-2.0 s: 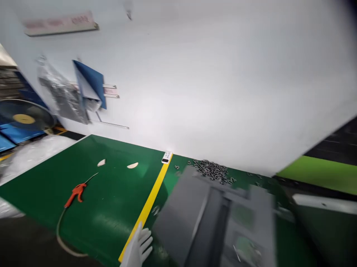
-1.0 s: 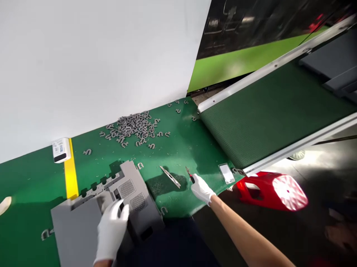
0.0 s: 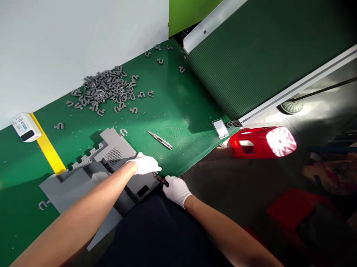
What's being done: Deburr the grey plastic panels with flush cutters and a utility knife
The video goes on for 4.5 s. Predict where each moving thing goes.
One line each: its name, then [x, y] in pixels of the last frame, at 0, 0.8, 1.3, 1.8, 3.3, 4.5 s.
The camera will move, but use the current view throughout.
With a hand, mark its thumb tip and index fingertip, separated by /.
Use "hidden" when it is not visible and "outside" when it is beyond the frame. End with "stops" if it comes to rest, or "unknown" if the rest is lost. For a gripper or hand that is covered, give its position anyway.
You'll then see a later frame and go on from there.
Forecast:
grey plastic panel: [100, 189] [96, 197] [91, 197] [86, 196] [4, 150] [17, 131]
red and black flush cutters: [162, 179] [162, 179] [161, 179] [161, 179] [133, 150] [128, 143]
left hand: [162, 168]/[152, 173] [162, 168]/[152, 172] [162, 168]/[152, 172] [162, 168]/[153, 172] [125, 129]/[123, 137] [126, 129]/[124, 136]
right hand: [166, 185]/[166, 185] [167, 185]/[167, 183] [166, 185]/[166, 184] [164, 184]/[164, 183] [141, 158]/[139, 158] [127, 143]/[137, 149]

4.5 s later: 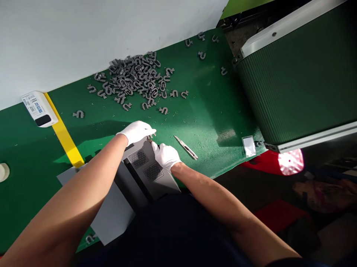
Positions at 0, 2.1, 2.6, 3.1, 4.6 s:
grey plastic panel: [123, 189] hidden hidden [133, 190] hidden
red and black flush cutters: [155, 146] [192, 181] [191, 175] [179, 161] [177, 159]
right hand: [153, 145]/[160, 151] [195, 171]/[189, 184] [192, 174]/[195, 185] [180, 165]/[184, 169] [178, 163]/[184, 165]

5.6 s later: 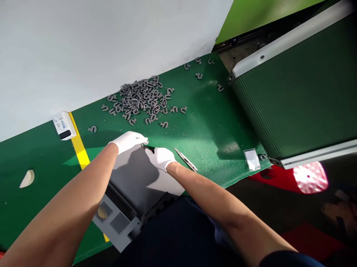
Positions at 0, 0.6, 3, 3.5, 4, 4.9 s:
grey plastic panel: [131, 194] [132, 194] hidden outside outside outside
red and black flush cutters: [150, 148] [150, 148] [188, 154] stops
silver utility knife: [186, 159] [186, 159] [179, 155] [159, 184] [17, 208] [32, 206]
right hand: [146, 150]/[154, 157] [147, 150]/[156, 156] [187, 163]/[185, 161] [153, 192]/[160, 196] outside/[72, 201] outside/[87, 193]

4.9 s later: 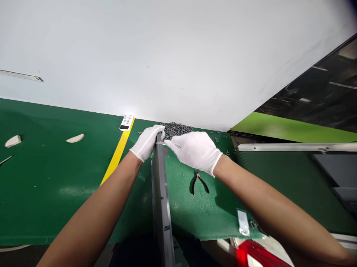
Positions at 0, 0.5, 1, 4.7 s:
grey plastic panel: [162, 204] [162, 207] [163, 209] [166, 219]
silver utility knife: [163, 143] [161, 154] [192, 224] [179, 251]
left hand: [165, 127]/[161, 139] [164, 127]/[159, 137] [170, 145]/[167, 129] [170, 147]/[170, 137]
right hand: [166, 142]/[178, 151] [164, 151]/[179, 159] [194, 218]/[211, 243] [189, 249]/outside

